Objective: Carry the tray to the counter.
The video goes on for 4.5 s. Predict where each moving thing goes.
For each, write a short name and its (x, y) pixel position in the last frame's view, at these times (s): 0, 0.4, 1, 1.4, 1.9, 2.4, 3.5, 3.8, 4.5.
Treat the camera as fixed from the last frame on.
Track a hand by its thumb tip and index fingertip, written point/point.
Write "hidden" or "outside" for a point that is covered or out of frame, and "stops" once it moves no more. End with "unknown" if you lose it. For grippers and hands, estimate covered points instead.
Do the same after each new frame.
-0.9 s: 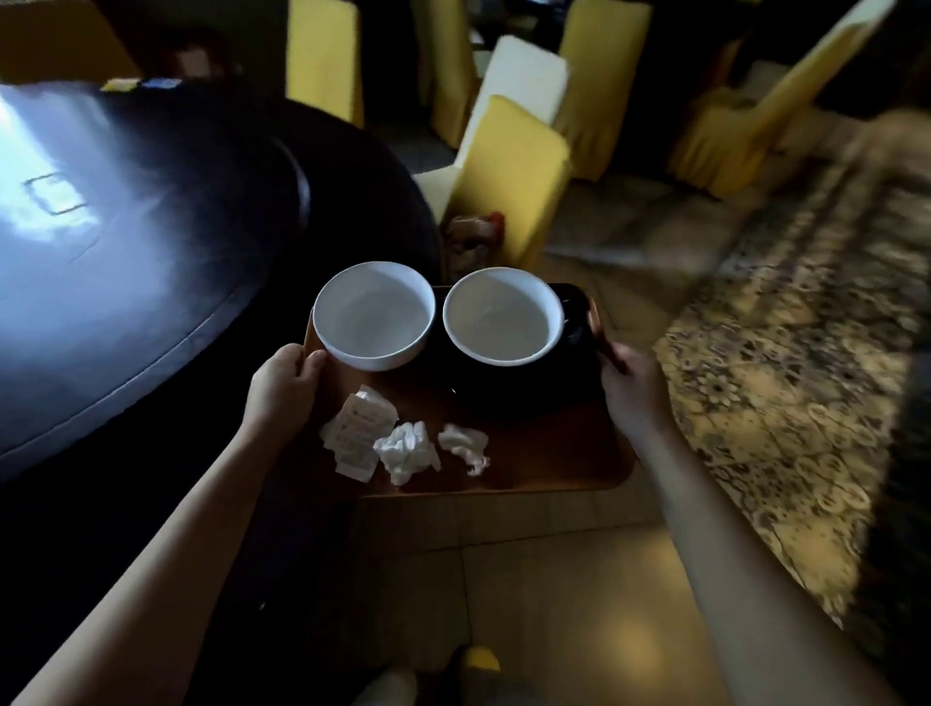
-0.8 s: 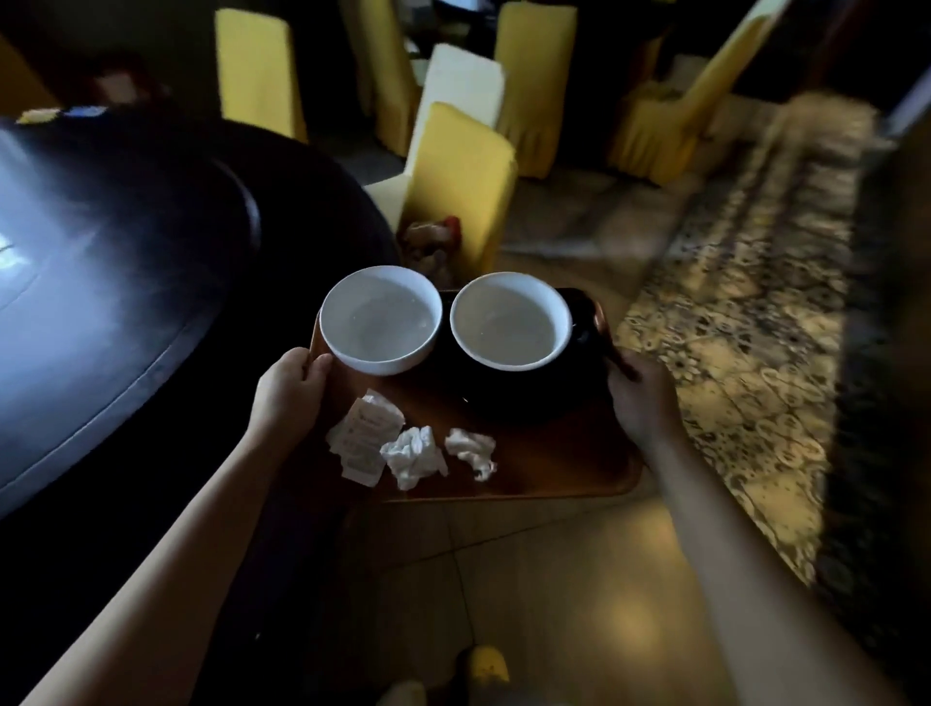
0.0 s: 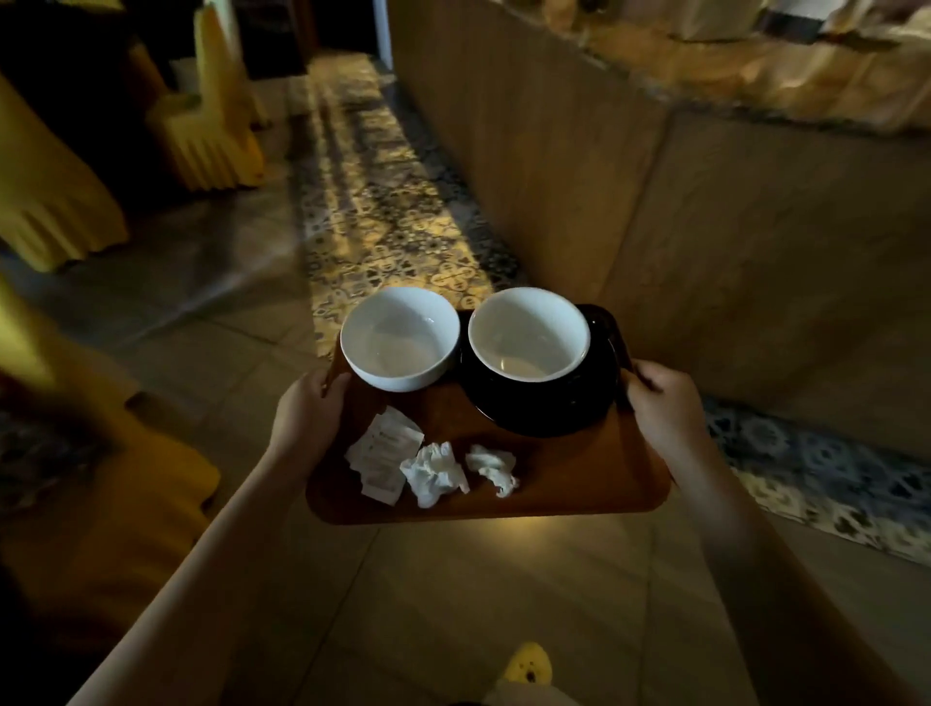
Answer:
orange-brown tray with dishes and napkins: (486, 419) (629, 342) (709, 242) (773, 193) (893, 138) (908, 113) (875, 105) (868, 98) (869, 96)
left hand: (341, 366)/(342, 385) (515, 274)/(506, 300) (638, 174)/(629, 192) (711, 135)/(706, 147) (818, 94)/(812, 109) (842, 71)/(835, 86) (814, 77)/(802, 93) (811, 72)/(795, 86) (811, 72)/(794, 88)
right hand: (620, 364)/(613, 390) (772, 314)/(782, 345) (832, 225)/(816, 258) (896, 180)/(884, 204) outside outside outside outside outside

